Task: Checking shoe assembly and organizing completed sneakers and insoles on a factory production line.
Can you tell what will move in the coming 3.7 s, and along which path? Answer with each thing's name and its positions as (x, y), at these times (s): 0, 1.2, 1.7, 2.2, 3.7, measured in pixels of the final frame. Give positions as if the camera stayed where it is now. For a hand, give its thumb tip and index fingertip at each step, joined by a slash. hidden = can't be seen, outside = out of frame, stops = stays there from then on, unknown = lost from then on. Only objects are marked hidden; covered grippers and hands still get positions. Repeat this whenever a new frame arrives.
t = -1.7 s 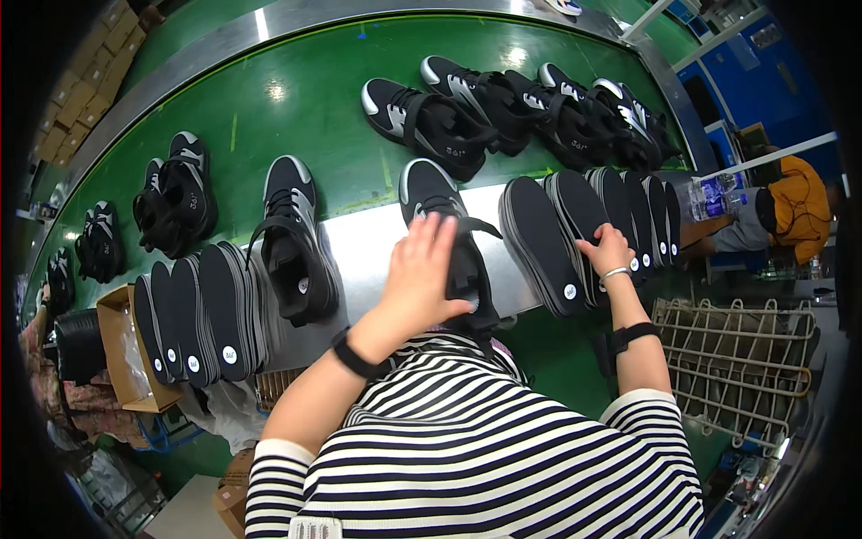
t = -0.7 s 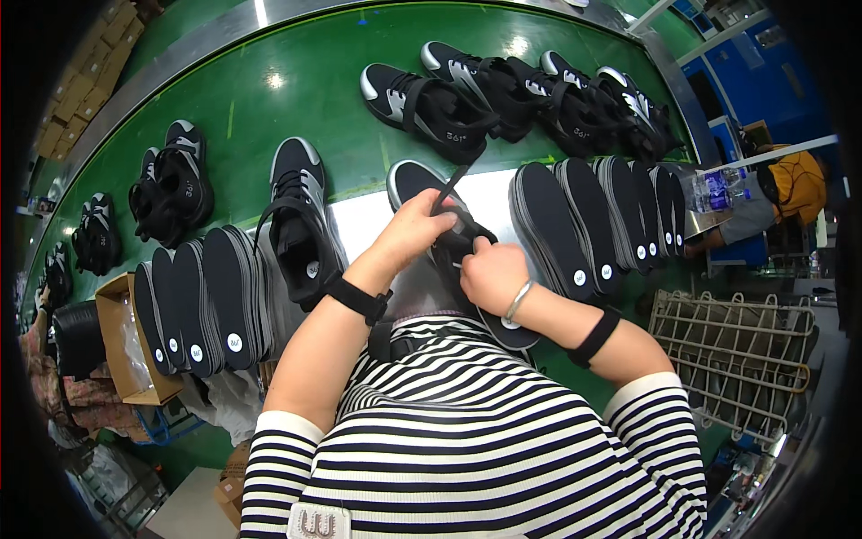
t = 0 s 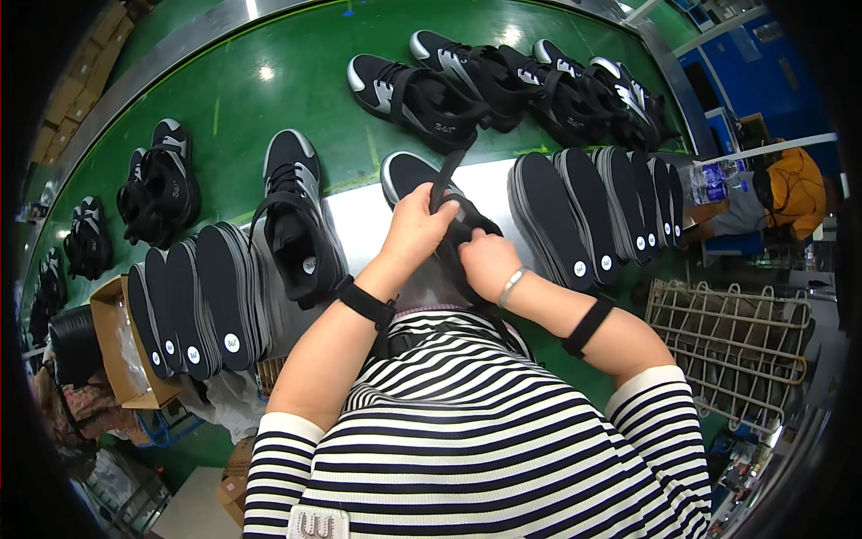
black and grey strap sneaker: (442, 229) (449, 230) (398, 223) (245, 148) (245, 148)
left hand: (454, 204)/(447, 198) (465, 217)/(462, 212) (409, 196)/(402, 164) (187, 255)/(193, 241) (387, 137)/(366, 146)
right hand: (472, 261)/(474, 259) (475, 234)/(471, 236) (476, 210)/(468, 214) (480, 240)/(482, 205) (644, 78)/(641, 80)

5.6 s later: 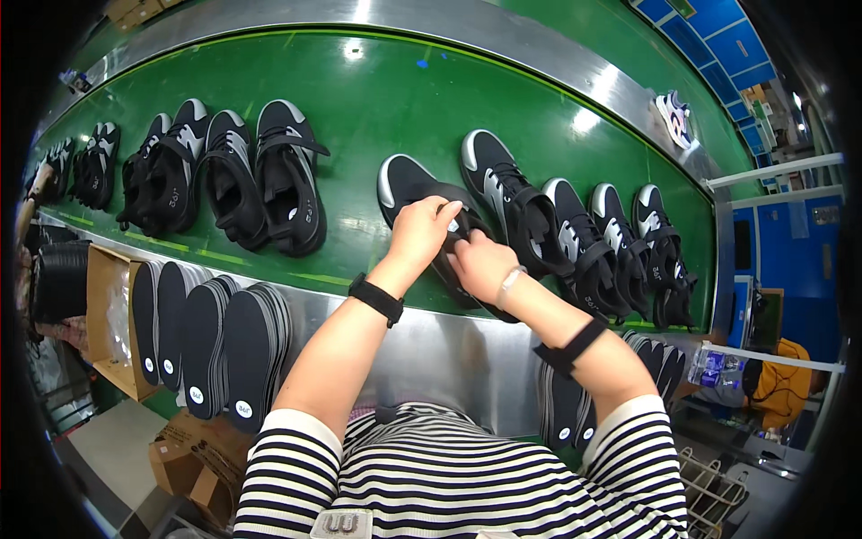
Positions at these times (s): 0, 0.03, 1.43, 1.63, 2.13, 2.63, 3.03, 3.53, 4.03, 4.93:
black and grey strap sneaker: (438, 229) (435, 230) (421, 211) (419, 218) (423, 220) (372, 199) (377, 191) stops
black and grey strap sneaker: (512, 202) (512, 202) (512, 202) (512, 202) (512, 202) (512, 202) (512, 202) (512, 202) (466, 199) (464, 226)
left hand: (458, 204)/(448, 208) (456, 204)/(447, 208) (448, 189)/(438, 203) (443, 193)/(435, 207) (451, 192)/(443, 207) (405, 162)/(396, 165) (362, 314)/(366, 308) (181, 200)/(164, 178) (480, 220)/(468, 158) (462, 216)/(457, 190)
right hand: (451, 263)/(467, 255) (454, 271)/(471, 257) (464, 291)/(478, 273) (452, 289)/(460, 268) (447, 218)/(450, 224) (466, 231)/(465, 233) (433, 345)/(426, 336) (604, 369)/(608, 365) (595, 375)/(607, 368) (591, 316)/(592, 310)

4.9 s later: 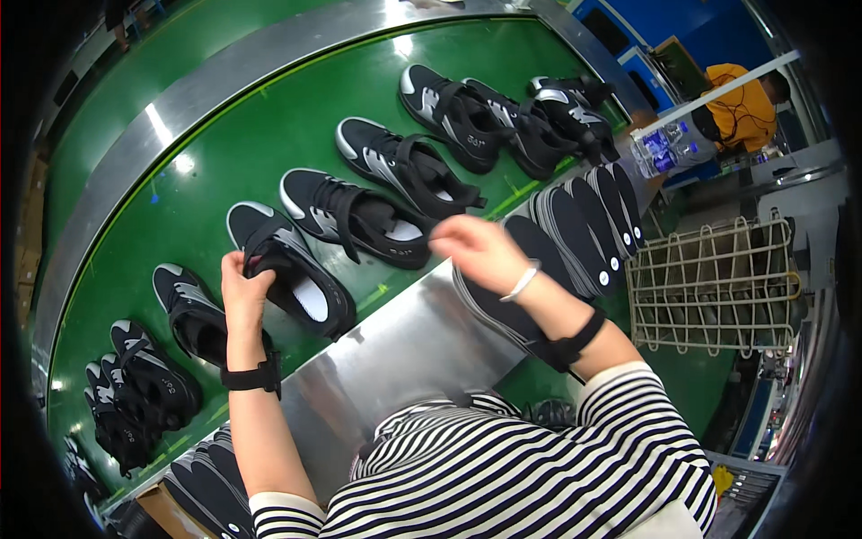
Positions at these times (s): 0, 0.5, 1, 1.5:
black insole with grey underside: (541, 259) (550, 256) (383, 287) (348, 271)
left hand: (269, 273)/(251, 257) (278, 260)/(266, 230) (288, 255)/(269, 241) (279, 243)/(279, 245)
right hand: (444, 248)/(444, 238) (553, 283)/(567, 263) (352, 286)/(356, 288) (397, 307)/(376, 266)

